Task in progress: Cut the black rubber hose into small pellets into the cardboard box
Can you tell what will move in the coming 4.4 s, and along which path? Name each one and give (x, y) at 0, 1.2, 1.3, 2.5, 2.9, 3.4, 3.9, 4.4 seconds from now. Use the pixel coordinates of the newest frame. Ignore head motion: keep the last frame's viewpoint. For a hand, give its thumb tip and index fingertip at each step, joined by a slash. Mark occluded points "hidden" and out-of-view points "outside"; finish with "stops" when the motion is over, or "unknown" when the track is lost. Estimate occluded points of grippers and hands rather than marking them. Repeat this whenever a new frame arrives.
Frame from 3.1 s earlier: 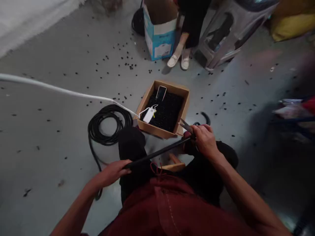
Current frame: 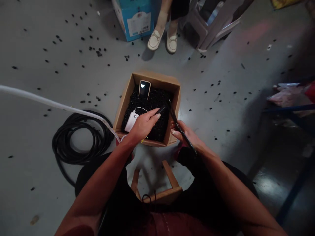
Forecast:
black rubber hose: (160, 111) (163, 121) (163, 121) (162, 121) (165, 118) (165, 118) (166, 120) (166, 121)
large black-handled scissors: (178, 126) (175, 131) (175, 131) (174, 132) (181, 126) (177, 130) stops
left hand: (160, 115)/(161, 110) (166, 122)/(167, 121) (166, 122)/(167, 123) (164, 122)/(164, 127) (167, 123)/(167, 114) (166, 121)/(169, 118) (167, 123)/(169, 122) (166, 124)/(169, 125)
right hand: (171, 132)/(170, 124) (169, 136)/(169, 130) (171, 136)/(169, 132) (175, 137)/(172, 136) (175, 132)/(175, 126) (171, 137)/(171, 128) (171, 136)/(171, 129) (177, 137)/(173, 133)

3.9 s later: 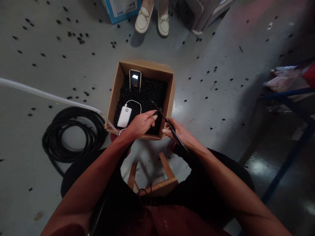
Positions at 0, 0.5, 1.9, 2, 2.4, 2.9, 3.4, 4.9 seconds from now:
black rubber hose: (156, 113) (155, 114) (153, 115) (150, 116) (156, 115) (153, 111) (155, 110) (155, 113)
left hand: (157, 116)/(160, 115) (156, 117)/(160, 119) (153, 118)/(152, 125) (154, 119)/(155, 119) (157, 121)/(160, 114) (154, 114)/(156, 112) (155, 114)/(157, 109) (155, 117)/(156, 120)
right hand: (162, 130)/(163, 123) (168, 130)/(165, 127) (169, 132)/(165, 130) (169, 132)/(166, 130) (169, 126)/(169, 122) (165, 126)/(167, 121) (166, 129)/(168, 118) (171, 129)/(168, 127)

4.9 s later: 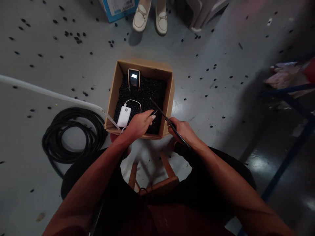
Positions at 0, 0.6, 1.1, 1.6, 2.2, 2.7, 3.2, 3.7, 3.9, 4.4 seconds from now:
black rubber hose: (154, 113) (154, 112) (154, 112) (154, 113) (154, 115) (153, 115) (152, 117) (158, 118) (156, 114) (154, 113)
large black-handled scissors: (168, 121) (170, 118) (169, 121) (169, 123) (168, 123) (167, 123) (166, 126) (179, 113) (176, 113) (171, 119)
left hand: (154, 116)/(156, 120) (154, 116)/(158, 111) (154, 116)/(157, 111) (155, 117)/(158, 113) (156, 118)/(158, 115) (154, 118)/(157, 118) (152, 119)/(153, 119) (160, 123)/(163, 117) (158, 118)/(159, 114) (156, 115)/(158, 112)
right hand: (170, 128)/(167, 127) (166, 124)/(166, 120) (161, 133)/(164, 120) (160, 136)/(163, 123) (165, 130)/(164, 127) (169, 130)/(167, 129) (168, 130)/(167, 130) (174, 119)/(173, 115) (171, 119)/(172, 115) (165, 126)/(166, 119)

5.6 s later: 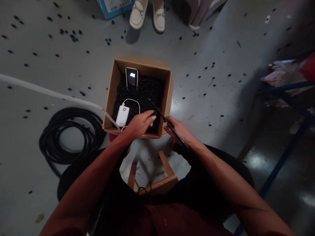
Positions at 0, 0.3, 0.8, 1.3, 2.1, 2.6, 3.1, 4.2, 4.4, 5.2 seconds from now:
black rubber hose: (154, 114) (153, 114) (152, 117) (151, 120) (152, 117) (151, 110) (154, 113) (152, 114) (152, 115) (154, 113)
large black-handled scissors: (166, 121) (166, 121) (165, 124) (165, 126) (177, 113) (170, 118) (168, 121) (166, 122) (166, 123) (174, 115)
left hand: (154, 117)/(158, 119) (154, 118)/(156, 122) (154, 120)/(151, 126) (155, 122)/(151, 128) (157, 118)/(159, 112) (153, 114)/(155, 109) (155, 117)/(157, 110) (154, 118)/(156, 113) (153, 118)/(155, 118) (156, 117)/(159, 112)
right hand: (166, 128)/(164, 125) (167, 128)/(164, 126) (167, 129)/(165, 129) (167, 130)/(165, 130) (171, 117)/(171, 117) (164, 126)/(165, 118) (161, 131)/(163, 121) (168, 129)/(166, 127) (168, 129)/(166, 128) (171, 120)/(170, 119)

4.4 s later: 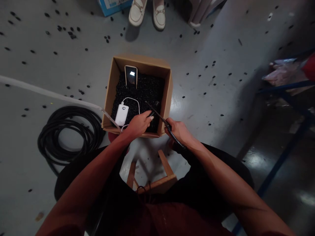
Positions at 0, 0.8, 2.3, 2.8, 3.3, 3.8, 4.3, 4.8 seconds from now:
large black-handled scissors: (165, 122) (173, 115) (166, 120) (166, 121) (165, 122) (165, 123) (169, 118) (172, 112)
left hand: (152, 117)/(154, 117) (155, 116)/(158, 112) (152, 114)/(156, 115) (154, 116)/(157, 117) (153, 117)/(155, 122) (152, 117)/(151, 123) (152, 119)/(155, 115) (152, 113)/(153, 109)
right hand: (167, 128)/(165, 128) (170, 120)/(169, 118) (161, 130)/(163, 122) (160, 129)/(162, 123) (167, 128)/(164, 126) (166, 128)/(165, 127) (169, 124)/(167, 123) (167, 120)/(168, 114)

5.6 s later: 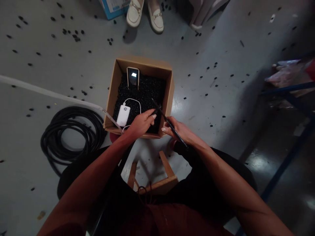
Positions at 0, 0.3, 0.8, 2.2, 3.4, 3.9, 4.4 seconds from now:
black rubber hose: (155, 112) (155, 114) (155, 114) (151, 141) hidden (162, 125) (149, 118)
large black-handled scissors: (168, 121) (168, 121) (167, 122) (175, 152) (159, 146) (158, 144) (159, 134)
left hand: (155, 116)/(159, 114) (156, 117)/(159, 117) (155, 117)/(158, 116) (156, 150)/(153, 134) unknown
right hand: (162, 130)/(163, 123) (164, 129)/(163, 123) (169, 129)/(165, 126) (172, 155)/(170, 155) (156, 146)/(157, 139) (160, 148)/(158, 143) (158, 142)/(156, 144)

